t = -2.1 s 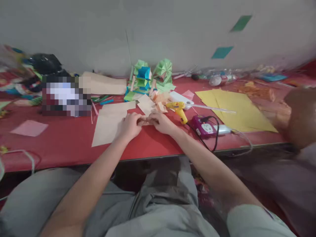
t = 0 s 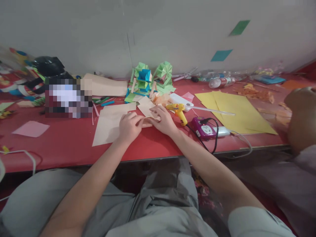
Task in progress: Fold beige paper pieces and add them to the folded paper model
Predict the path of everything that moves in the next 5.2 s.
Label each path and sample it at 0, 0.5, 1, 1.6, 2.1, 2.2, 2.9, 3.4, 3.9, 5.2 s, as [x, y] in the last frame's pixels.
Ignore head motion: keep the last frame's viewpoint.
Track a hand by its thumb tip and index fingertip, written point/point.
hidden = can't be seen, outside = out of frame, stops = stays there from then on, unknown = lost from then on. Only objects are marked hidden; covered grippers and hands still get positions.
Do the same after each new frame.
small folded beige paper piece: [147, 123] [147, 116] [145, 117] [146, 118] [147, 118] [148, 118] [149, 122] [149, 123] [150, 125] [154, 125]
left hand: [143, 118]/[144, 119] [142, 120]/[145, 115] [144, 119]/[141, 125] [142, 120]/[141, 126] [145, 121]/[142, 122] [143, 119]/[141, 119] [146, 117]/[146, 121] [145, 119]/[146, 121] [148, 122]/[147, 125] [149, 123]/[149, 126]
right hand: [147, 118]/[149, 112] [148, 118]/[154, 126] [149, 119]/[153, 124] [150, 121]/[153, 126] [152, 115]/[151, 118] [152, 115]/[151, 118] [150, 115]/[149, 119] [149, 117]/[148, 119] [148, 119]/[147, 121] [149, 117]/[150, 120]

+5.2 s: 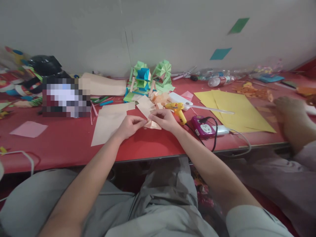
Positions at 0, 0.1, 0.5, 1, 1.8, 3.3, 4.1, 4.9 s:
small folded beige paper piece: [153, 124] [153, 123] [153, 121] [146, 117] [146, 118] [146, 117] [144, 115] [146, 117]
left hand: [148, 122]/[148, 125] [148, 121]/[147, 122] [150, 121]/[148, 119] [141, 115]/[141, 114] [144, 118]/[144, 117] [143, 117]/[144, 118] [143, 116]/[141, 109] [145, 116]/[146, 113]

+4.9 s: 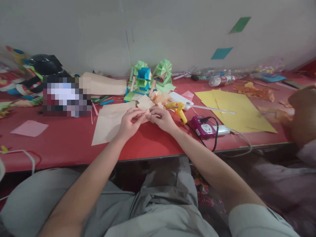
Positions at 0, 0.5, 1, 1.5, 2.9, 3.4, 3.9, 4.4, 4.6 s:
small folded beige paper piece: [146, 117] [146, 116] [146, 116] [145, 117] [151, 122] [147, 117] [149, 119] stops
left hand: [145, 116]/[147, 113] [145, 116]/[146, 114] [144, 115]/[145, 115] [143, 114]/[144, 115] [148, 123]/[146, 126] [144, 116]/[143, 119] [146, 118]/[144, 121] [146, 119]/[145, 117] [145, 120]/[145, 116]
right hand: [147, 116]/[149, 118] [147, 117]/[147, 118] [146, 118]/[148, 118] [149, 114]/[149, 113] [148, 116]/[148, 116] [149, 116]/[149, 118] [145, 123]/[143, 123] [147, 120]/[145, 117] [147, 120]/[145, 116]

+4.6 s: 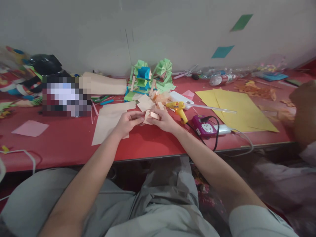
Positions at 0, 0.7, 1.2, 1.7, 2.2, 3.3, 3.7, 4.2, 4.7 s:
left hand: [145, 120]/[145, 116] [146, 118]/[144, 115] [143, 115]/[143, 115] [144, 116]/[144, 115] [144, 115]/[143, 115] [141, 113]/[141, 113] [144, 118]/[144, 120] [144, 117]/[145, 120] [145, 122]/[146, 122]

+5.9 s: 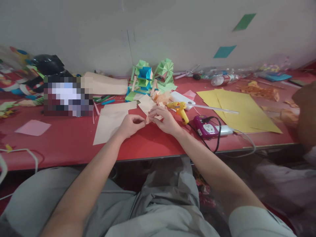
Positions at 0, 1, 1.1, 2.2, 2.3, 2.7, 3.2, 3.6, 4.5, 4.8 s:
small folded beige paper piece: [149, 119] [146, 116] [147, 117] [147, 119] [146, 118] [145, 121] [156, 94] [157, 97] hidden hidden
large beige paper sheet: [109, 126] [109, 126] [109, 126] [109, 126] [109, 126] [109, 126] [109, 126] [111, 125] [148, 118] [148, 119]
left hand: [145, 123]/[146, 124] [141, 115]/[142, 116] [141, 115]/[143, 115] [145, 116]/[144, 119] [143, 115]/[143, 117] [146, 116]/[144, 119] [133, 111]/[133, 111] [128, 118]/[123, 115] [138, 113]/[135, 107] [138, 116]/[139, 111]
right hand: [151, 118]/[149, 118] [150, 116]/[150, 117] [150, 115]/[150, 116] [148, 117]/[150, 113] [148, 117]/[148, 116] [146, 120]/[147, 121] [157, 107]/[158, 102] [147, 119]/[146, 117] [156, 109]/[156, 106] [156, 110]/[153, 109]

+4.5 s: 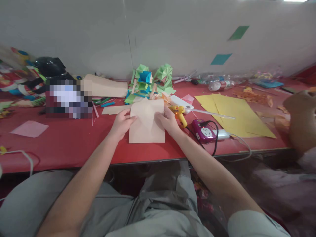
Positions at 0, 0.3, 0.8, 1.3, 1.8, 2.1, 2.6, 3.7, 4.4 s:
large beige paper sheet: [147, 121] [147, 122] [144, 122] [143, 125] [144, 115] [146, 118] [146, 122] [148, 125] [148, 125]
left hand: [138, 116]/[134, 110] [137, 119]/[138, 114] [132, 112]/[140, 111] [140, 118]/[138, 113] [138, 114]/[132, 105] [140, 117]/[136, 107] [138, 113]/[132, 108] [138, 113]/[131, 106] [133, 110]/[131, 109]
right hand: [156, 112]/[155, 109] [155, 113]/[152, 112] [144, 147]/[139, 113] [143, 134]/[142, 109] [152, 113]/[156, 121] [151, 115]/[152, 114] [149, 118]/[150, 117] [150, 117]/[152, 113] [151, 114]/[153, 119]

